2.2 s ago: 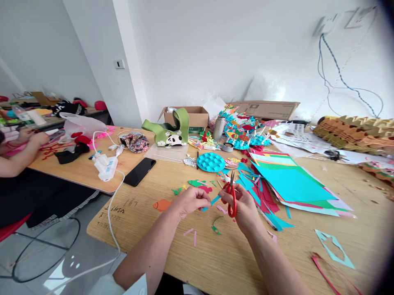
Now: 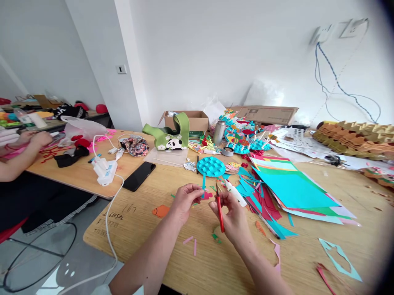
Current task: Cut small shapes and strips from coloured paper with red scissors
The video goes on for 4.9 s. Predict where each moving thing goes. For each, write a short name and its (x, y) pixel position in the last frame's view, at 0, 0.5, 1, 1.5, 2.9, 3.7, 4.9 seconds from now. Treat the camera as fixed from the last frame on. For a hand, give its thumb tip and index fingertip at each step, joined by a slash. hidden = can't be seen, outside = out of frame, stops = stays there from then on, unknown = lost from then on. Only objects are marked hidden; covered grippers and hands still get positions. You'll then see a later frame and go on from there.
red scissors: (219, 206) (219, 205) (220, 203) (220, 205) (210, 215) stops
left hand: (206, 191)/(203, 192) (205, 191)/(203, 192) (210, 195)/(208, 194) (209, 194)/(207, 198) (202, 186)/(200, 188) stops
right hand: (208, 205)/(215, 202) (207, 201)/(213, 198) (208, 200)/(217, 198) (206, 203)/(215, 199) (198, 207)/(202, 214) (198, 207)/(205, 216) (197, 208)/(206, 215)

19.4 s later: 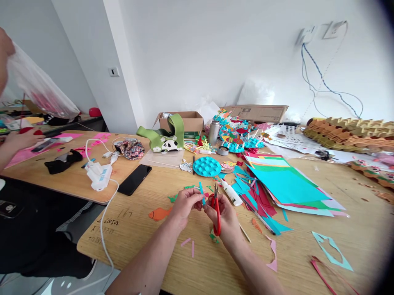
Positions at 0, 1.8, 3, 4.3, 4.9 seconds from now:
red scissors: (217, 209) hidden (228, 193) (220, 196) (223, 197)
left hand: (205, 196)/(204, 199) (200, 189)/(195, 195) (203, 194)/(200, 196) (199, 188)/(198, 192) (196, 186)/(194, 191)

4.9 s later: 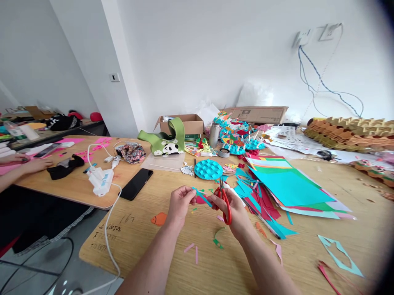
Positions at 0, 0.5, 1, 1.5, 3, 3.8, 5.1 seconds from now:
left hand: (198, 190)/(196, 196) (202, 193)/(202, 198) (198, 191)/(196, 196) (201, 193)/(201, 198) (206, 197)/(204, 200) (205, 196)/(204, 198) (200, 193)/(198, 197)
right hand: (211, 196)/(216, 196) (208, 200)/(216, 197) (204, 204)/(214, 200) stops

